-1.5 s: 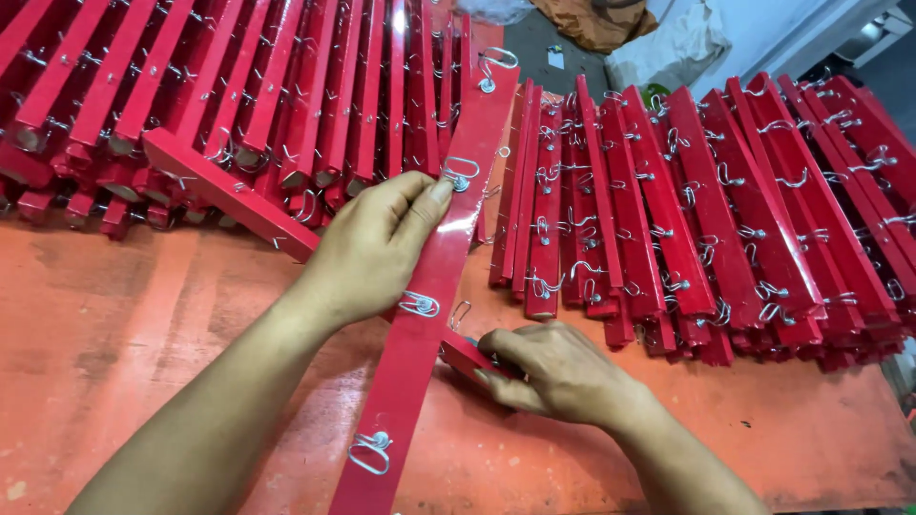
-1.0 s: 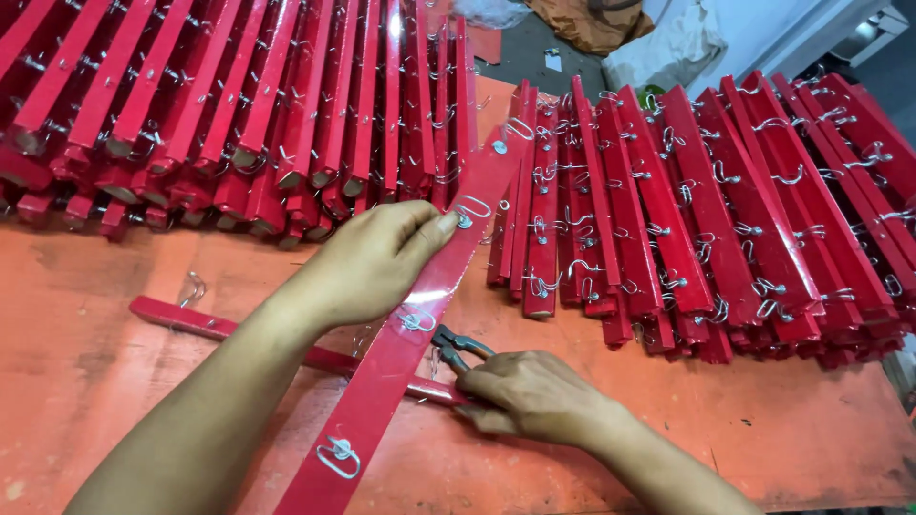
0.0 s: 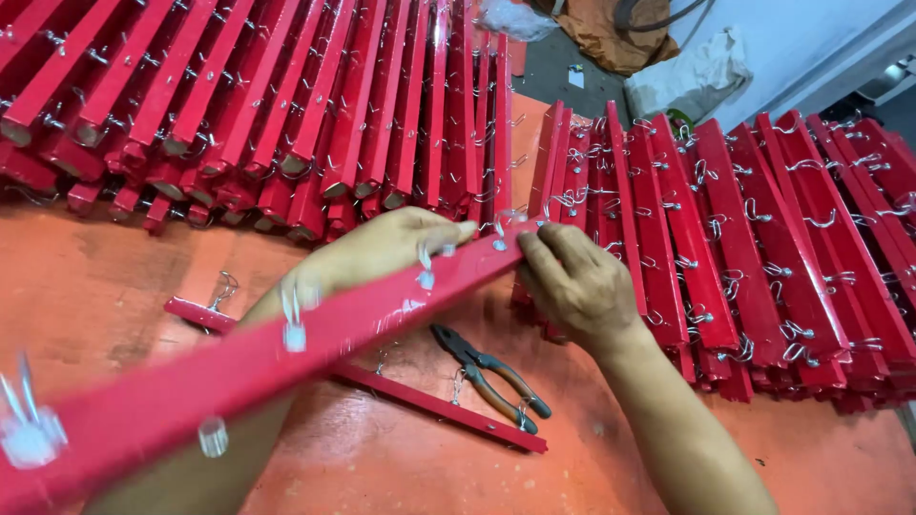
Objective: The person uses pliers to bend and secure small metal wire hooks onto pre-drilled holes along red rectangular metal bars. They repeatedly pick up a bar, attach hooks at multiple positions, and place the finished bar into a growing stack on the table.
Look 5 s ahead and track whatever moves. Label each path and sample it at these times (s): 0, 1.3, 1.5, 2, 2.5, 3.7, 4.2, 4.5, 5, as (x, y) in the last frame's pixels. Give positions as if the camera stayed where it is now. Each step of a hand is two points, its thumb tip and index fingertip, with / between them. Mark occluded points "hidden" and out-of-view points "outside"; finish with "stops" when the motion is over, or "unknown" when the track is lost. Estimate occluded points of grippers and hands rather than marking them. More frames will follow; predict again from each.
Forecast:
red bar with wire hooks: (351, 322) (340, 70) (303, 48) (312, 46) (307, 45) (317, 42) (320, 45) stops
left hand: (463, 227)/(469, 256) (320, 148)/(300, 133) (327, 149)/(309, 136) (335, 161)/(329, 142) (329, 155)/(323, 140) (352, 153)/(329, 144) (351, 156)/(337, 156) stops
right hand: (522, 252)/(522, 237) (481, 124)/(504, 153) (477, 120)/(497, 149) (472, 125)/(494, 144) (475, 124)/(499, 128) (354, 126)/(361, 123) (361, 123)/(359, 114) (353, 113)/(365, 121) (360, 114)/(376, 140)

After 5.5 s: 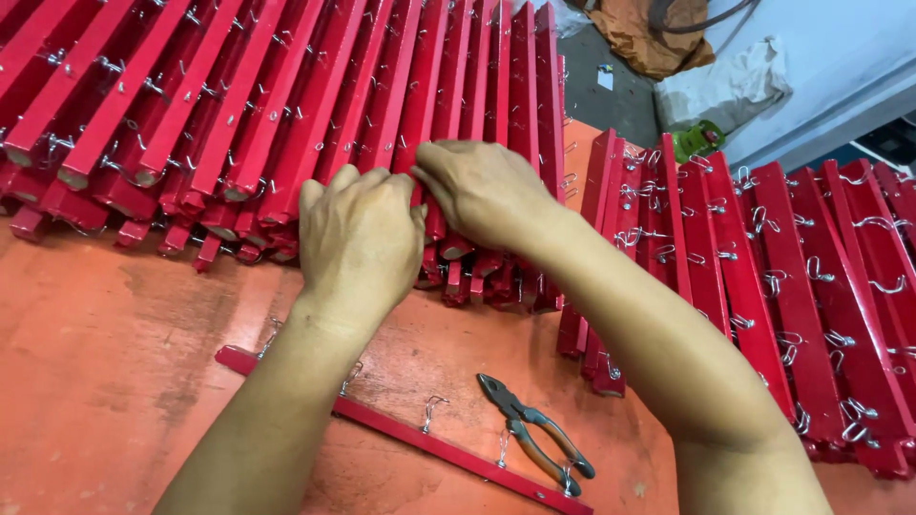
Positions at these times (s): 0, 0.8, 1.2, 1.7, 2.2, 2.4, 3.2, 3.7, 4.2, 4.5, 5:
left hand: (417, 209)/(402, 214) (420, 215)/(413, 194) (421, 213)/(413, 188) (421, 214)/(413, 188) (417, 212)/(411, 189) (417, 213)/(411, 196) (415, 215)/(407, 200) stops
right hand: (419, 173)/(423, 175) (435, 181)/(422, 163) (423, 177)/(427, 178) (423, 165)/(432, 182) (436, 178)/(427, 169) (419, 172)/(430, 186) (440, 173)/(419, 171) (418, 176)/(418, 175) (440, 171)/(425, 165) (433, 178)/(417, 177) (438, 179)/(418, 180)

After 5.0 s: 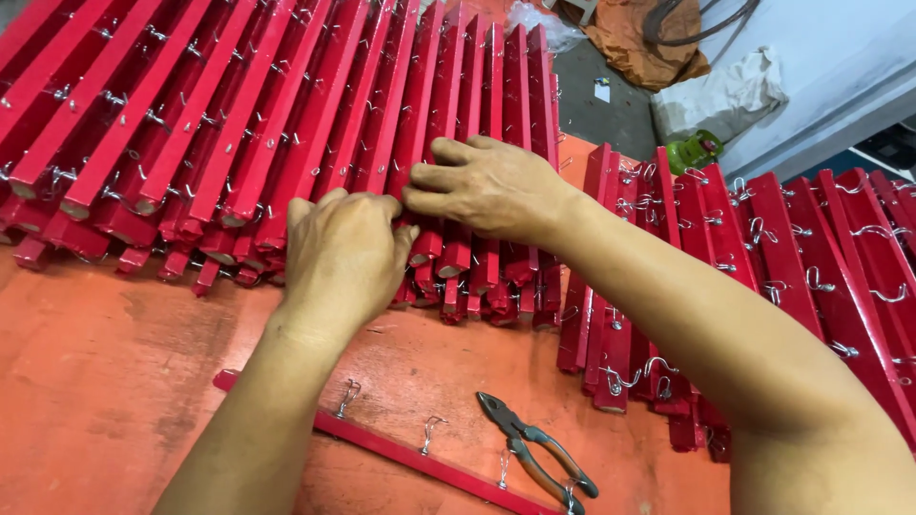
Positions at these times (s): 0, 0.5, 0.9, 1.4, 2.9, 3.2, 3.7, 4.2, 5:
red bar with wire hooks: (389, 113) (389, 117) (392, 116) (391, 118) (417, 122) stops
left hand: (404, 232)/(401, 221) (405, 236)/(401, 223) (403, 234)/(398, 228) (404, 236)/(402, 220) (426, 228)/(412, 181) (425, 227)/(426, 148) (422, 225)/(423, 169) stops
right hand: (432, 197)/(413, 198) (414, 201)/(410, 197) (412, 191)/(424, 208) (429, 198)/(410, 192) (440, 20)/(449, 27) (436, 21)/(446, 25) (443, 22)/(447, 25) (437, 18)/(450, 30) (437, 27)/(436, 20)

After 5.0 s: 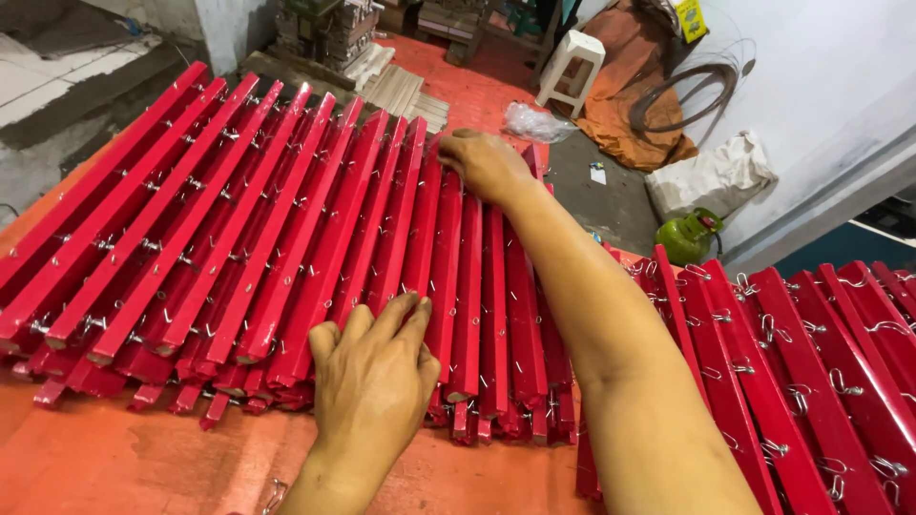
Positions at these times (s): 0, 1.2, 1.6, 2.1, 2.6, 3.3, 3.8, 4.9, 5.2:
right hand: (439, 158)/(438, 151) (439, 155)/(447, 153) (444, 148)/(455, 163) (440, 145)/(454, 165) (437, 157)/(445, 155) (451, 147)/(452, 149) (438, 157)/(448, 158) (433, 157)/(436, 154) (440, 163)/(439, 158)

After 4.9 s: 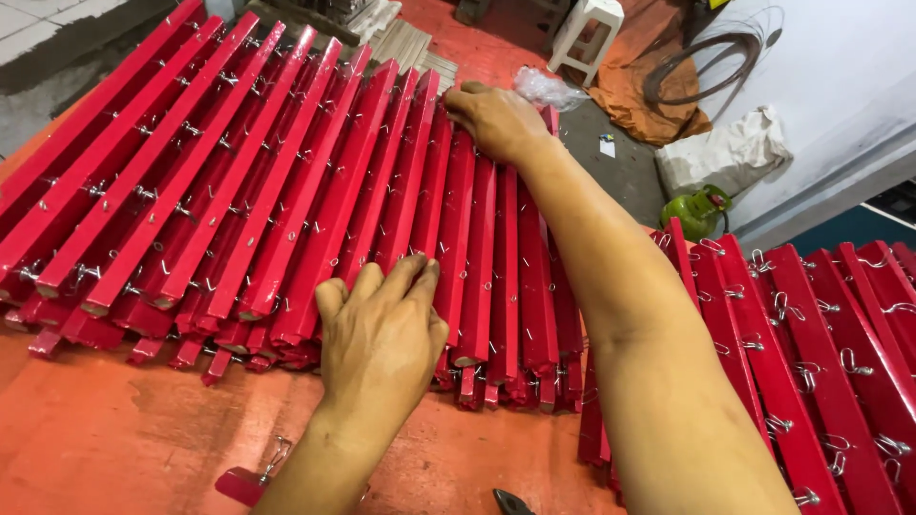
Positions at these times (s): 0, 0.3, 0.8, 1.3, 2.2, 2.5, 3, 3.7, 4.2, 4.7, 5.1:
red bar with wire hooks: (428, 202) (429, 200) (429, 203) (428, 203) (427, 202) (430, 206) (526, 234) hidden hidden hidden hidden
left hand: (435, 318)/(434, 266) (433, 319)/(432, 268) (434, 318)/(433, 268) (433, 318)/(433, 265) (429, 317)/(432, 267) (436, 316)/(434, 264) (521, 327)/(531, 272) outside/(308, 477) (512, 473)/(512, 450) (509, 411)/(505, 416) (515, 436)/(509, 445)
right hand: (445, 113)/(447, 110) (452, 120)/(451, 114) (465, 116)/(442, 106) (448, 104)/(459, 108) (445, 100)/(460, 115) (464, 100)/(494, 142) outside outside outside (634, 466)/(607, 446) (598, 416)/(578, 412)

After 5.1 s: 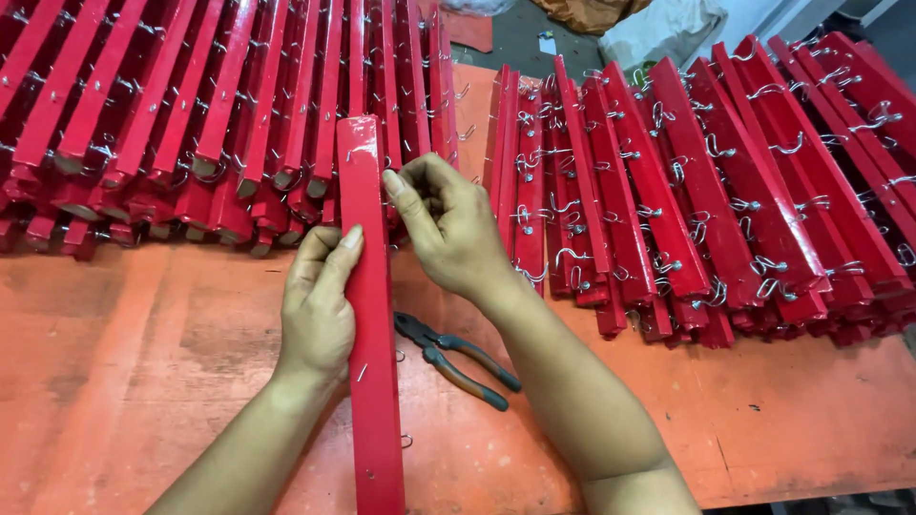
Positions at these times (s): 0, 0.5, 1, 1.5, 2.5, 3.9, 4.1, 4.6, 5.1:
red bar with wire hooks: (372, 336) (372, 345) (362, 349) (357, 346) (360, 347) (355, 341) (348, 345) (357, 343) (358, 348)
left hand: (352, 234)/(355, 248) (360, 250)/(361, 265) (360, 250)/(359, 265) (353, 247)/(353, 263) (361, 251)/(360, 268) (355, 248)/(352, 264) (350, 247)/(349, 265) (358, 253)/(356, 270) (361, 253)/(359, 273)
right hand: (394, 178)/(390, 189) (397, 205)/(397, 229) (388, 221)/(390, 232) (391, 221)/(384, 210) (397, 217)/(390, 221) (390, 217)/(390, 216) (401, 222)/(388, 219) (402, 213)/(395, 246) (405, 224)/(399, 226)

